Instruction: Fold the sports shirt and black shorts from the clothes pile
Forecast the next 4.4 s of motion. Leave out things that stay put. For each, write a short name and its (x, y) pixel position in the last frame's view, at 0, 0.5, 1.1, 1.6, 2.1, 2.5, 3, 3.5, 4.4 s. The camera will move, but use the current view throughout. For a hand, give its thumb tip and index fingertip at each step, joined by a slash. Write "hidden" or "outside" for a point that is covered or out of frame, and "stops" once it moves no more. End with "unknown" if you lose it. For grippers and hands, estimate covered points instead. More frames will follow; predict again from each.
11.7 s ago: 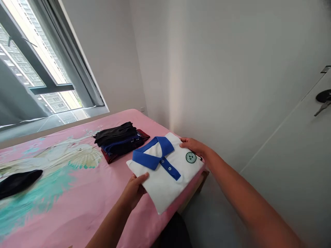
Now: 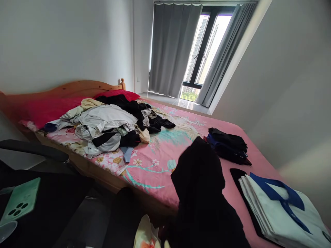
black Nike shorts: hidden hidden (179, 197) (189, 188) (187, 189) (191, 182) (204, 177) (206, 164) (205, 178)

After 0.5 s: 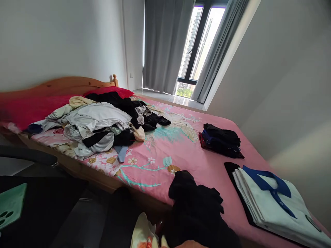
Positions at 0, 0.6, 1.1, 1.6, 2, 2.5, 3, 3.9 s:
black Nike shorts: hidden (175, 195) (185, 185) (183, 186) (187, 180) (199, 175) (201, 162) (200, 176)

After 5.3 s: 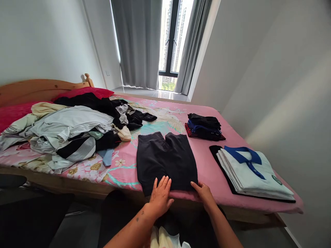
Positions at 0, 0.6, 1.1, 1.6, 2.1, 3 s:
black Nike shorts: (167, 161) (153, 158) (152, 162) (151, 162) (152, 162) (182, 149)
left hand: (172, 199)/(172, 179) (171, 198)/(172, 183) (141, 196)/(144, 200) (146, 192)/(145, 191) (148, 186)/(146, 188) (161, 186)/(158, 191)
right hand: (192, 180)/(192, 182) (156, 180)/(155, 171) (157, 196)/(147, 183) (157, 193)/(146, 185) (156, 200)/(156, 203) (194, 138)/(195, 133)

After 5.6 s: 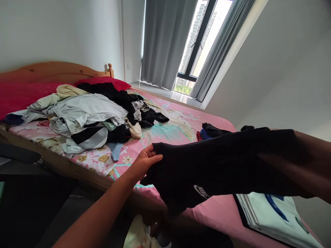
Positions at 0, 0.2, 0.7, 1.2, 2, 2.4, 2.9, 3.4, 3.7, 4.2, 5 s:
black Nike shorts: (217, 167) (212, 169) (172, 184) (180, 173) (189, 169) stops
left hand: (162, 155)/(162, 147) (150, 154)/(146, 140) (126, 132)/(125, 130) (178, 144)/(176, 144) (160, 170)/(162, 162) (157, 174)/(163, 168) (157, 177)/(160, 174) (164, 180)/(167, 169) (159, 179)/(165, 175) (159, 178)/(161, 179) (165, 155)/(161, 147)

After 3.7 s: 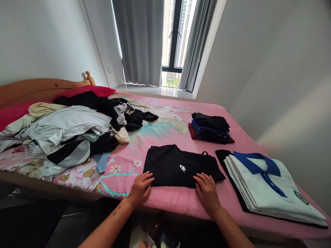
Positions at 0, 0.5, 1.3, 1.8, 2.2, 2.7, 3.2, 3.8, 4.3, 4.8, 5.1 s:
black Nike shorts: (182, 167) (182, 168) (181, 166) (181, 166) (181, 166) (181, 166) (182, 167) (179, 167) (175, 167) (170, 157) (169, 164)
left hand: (149, 184)/(155, 179) (149, 183)/(151, 184) (156, 157)/(151, 149) (170, 190)/(176, 177) (179, 185)/(181, 189) (175, 167)/(174, 171) (175, 146)/(179, 142) (171, 142)/(172, 143) (152, 141)/(154, 143) (149, 163)/(148, 168) (149, 176)/(148, 178)
right hand: (198, 184)/(194, 177) (197, 183)/(193, 180) (175, 180)/(173, 169) (186, 177)/(183, 172) (193, 177)/(191, 174) (188, 188)/(183, 188) (182, 176)/(180, 184) (187, 178)/(185, 186) (200, 154)/(197, 157) unknown

